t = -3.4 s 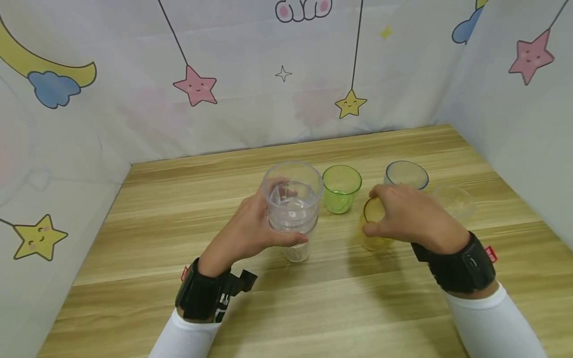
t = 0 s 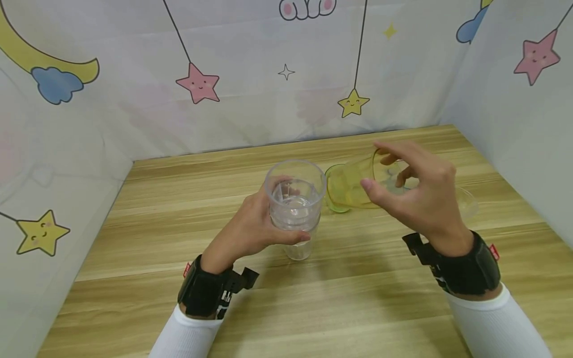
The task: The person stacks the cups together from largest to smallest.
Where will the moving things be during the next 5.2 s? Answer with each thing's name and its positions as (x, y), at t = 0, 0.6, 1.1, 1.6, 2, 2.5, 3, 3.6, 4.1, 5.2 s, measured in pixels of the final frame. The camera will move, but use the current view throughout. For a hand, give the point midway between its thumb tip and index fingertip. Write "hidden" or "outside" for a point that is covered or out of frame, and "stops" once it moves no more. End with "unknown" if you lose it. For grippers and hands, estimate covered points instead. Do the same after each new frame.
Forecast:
yellow transparent cup: (360, 181) (363, 172) (370, 162) (368, 163) (360, 165) (347, 163) (327, 163) (312, 167) (294, 176) (299, 173)
right hand: (365, 163) (378, 156) (393, 144) (393, 146) (385, 152) (373, 150) (350, 146) (324, 152) (297, 168) (301, 177)

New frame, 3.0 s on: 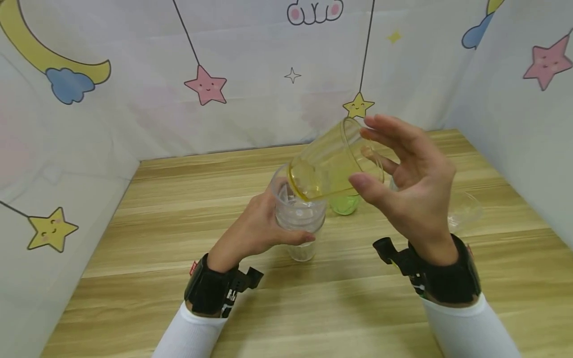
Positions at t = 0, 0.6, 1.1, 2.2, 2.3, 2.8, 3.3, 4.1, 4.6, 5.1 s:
yellow transparent cup: (334, 164) (319, 168) (301, 177) (305, 174) stops
right hand: (358, 148) (331, 153) (304, 168) (307, 178) (306, 182) (308, 186) (308, 195) (314, 197) (318, 195) (319, 193)

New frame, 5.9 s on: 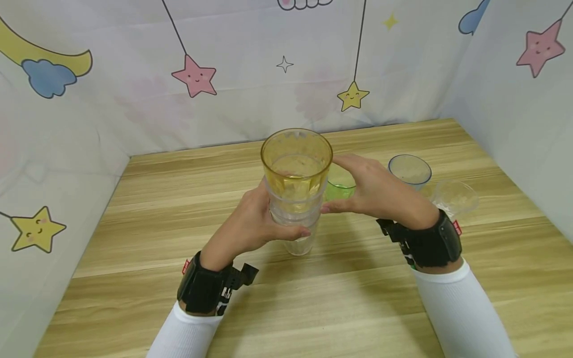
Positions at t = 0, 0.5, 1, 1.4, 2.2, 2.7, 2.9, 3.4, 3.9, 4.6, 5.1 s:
right hand: (314, 185) (315, 182) (317, 180) (322, 178) (330, 178) (334, 175) (334, 176) (332, 177) (335, 175) (334, 173) (334, 170)

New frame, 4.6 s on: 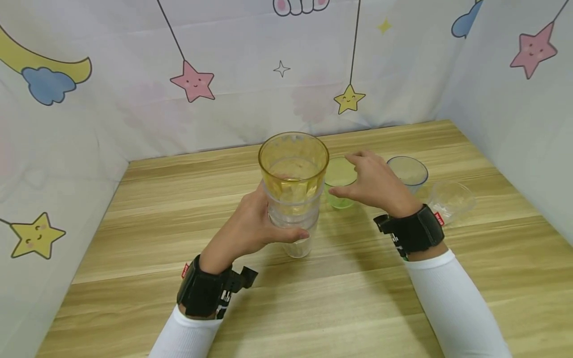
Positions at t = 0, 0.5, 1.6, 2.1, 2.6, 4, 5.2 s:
green transparent cup: (340, 183) (340, 181) (341, 177) (341, 165) (343, 152) (366, 114) (343, 130)
right hand: (332, 174) (332, 172) (333, 167) (333, 157) (337, 145) (383, 114) (366, 138)

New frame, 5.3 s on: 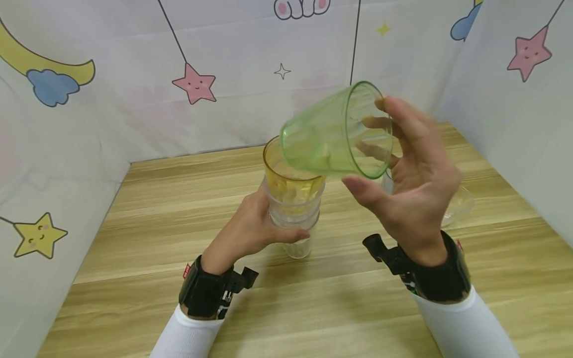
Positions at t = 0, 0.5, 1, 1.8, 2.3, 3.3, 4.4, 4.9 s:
green transparent cup: (337, 134) (317, 140) (303, 147) (296, 156) stops
right hand: (360, 139) (341, 137) (320, 145) (311, 158) (307, 160) (302, 177) (312, 192) (321, 192)

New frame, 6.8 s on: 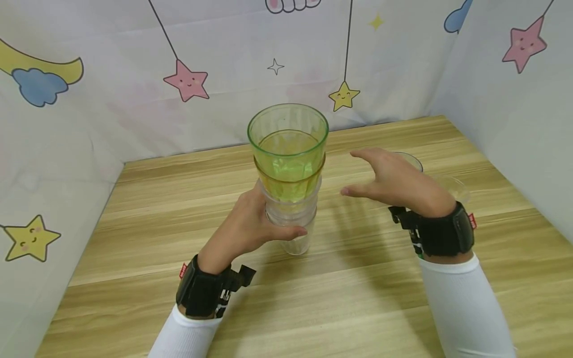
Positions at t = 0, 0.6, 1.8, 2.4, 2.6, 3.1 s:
right hand: (341, 171) (351, 165) (366, 163) (369, 164) (370, 166) (376, 164)

